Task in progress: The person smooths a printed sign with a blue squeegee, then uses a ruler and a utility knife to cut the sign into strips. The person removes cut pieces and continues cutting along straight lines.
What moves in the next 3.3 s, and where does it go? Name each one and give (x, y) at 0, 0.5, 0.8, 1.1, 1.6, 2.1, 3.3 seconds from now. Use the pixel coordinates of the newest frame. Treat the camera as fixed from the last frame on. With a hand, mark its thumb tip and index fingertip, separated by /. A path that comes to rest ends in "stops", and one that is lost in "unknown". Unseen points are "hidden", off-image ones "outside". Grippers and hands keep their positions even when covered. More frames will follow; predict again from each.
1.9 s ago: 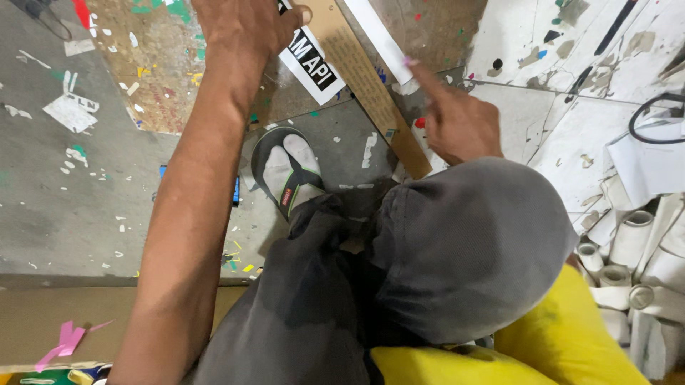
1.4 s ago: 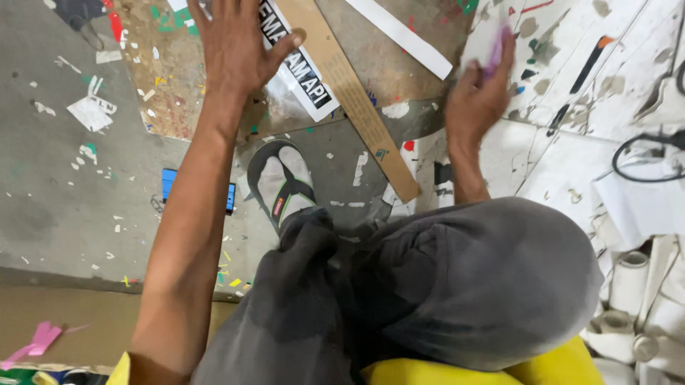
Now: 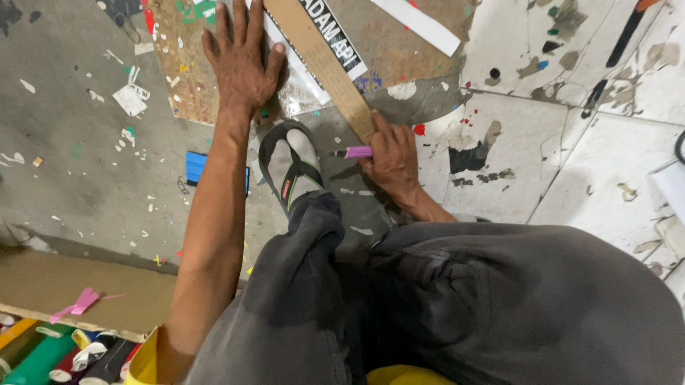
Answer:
long brown ruler: (321, 62) (322, 70) (319, 66) (320, 69) (327, 75) (332, 82) (333, 87)
black and white printed sign sheet: (298, 73) (296, 76) (294, 75) (296, 80) (301, 83) (302, 84) (304, 88)
left hand: (285, 45)/outside (306, 55)/(256, 4) (303, 57)/(257, 4) (302, 56)/(259, 2) (304, 58)/(259, 10) (304, 59)/(266, 17) (304, 62)/(266, 24)

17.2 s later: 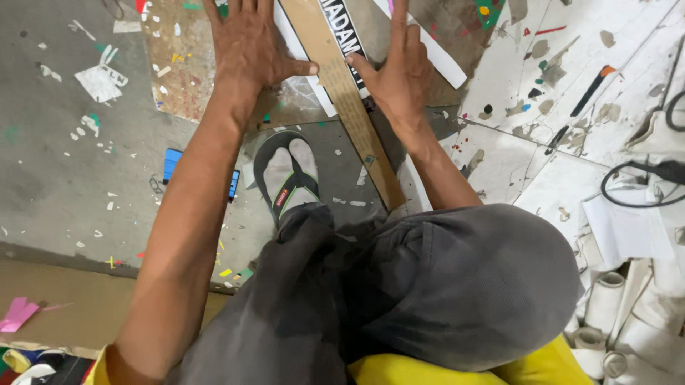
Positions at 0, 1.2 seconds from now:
long brown ruler: (340, 88) (321, 74)
purple utility knife: (392, 6) outside
black and white printed sign sheet: (298, 53) (311, 13)
sign strip lettered ALAT PEMADAM API: (342, 32) (328, 3)
left hand: (312, 77)/outside (319, 44)/outside
right hand: (354, 62)/outside outside

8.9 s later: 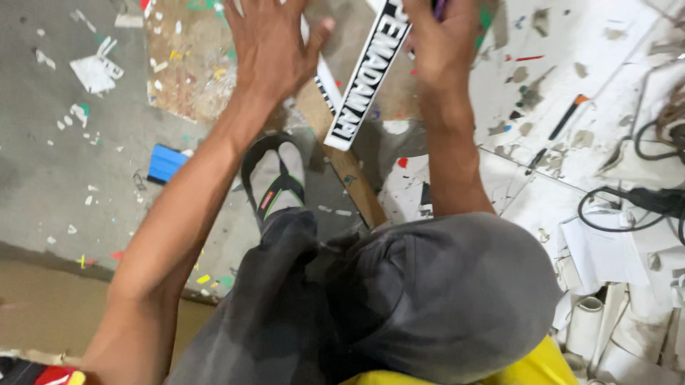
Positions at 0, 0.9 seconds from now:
purple utility knife: (439, 9) (521, 92)
sign strip lettered ALAT PEMADAM API: (371, 66) (409, 93)
right hand: outside/(412, 5) (467, 101)/(514, 111)

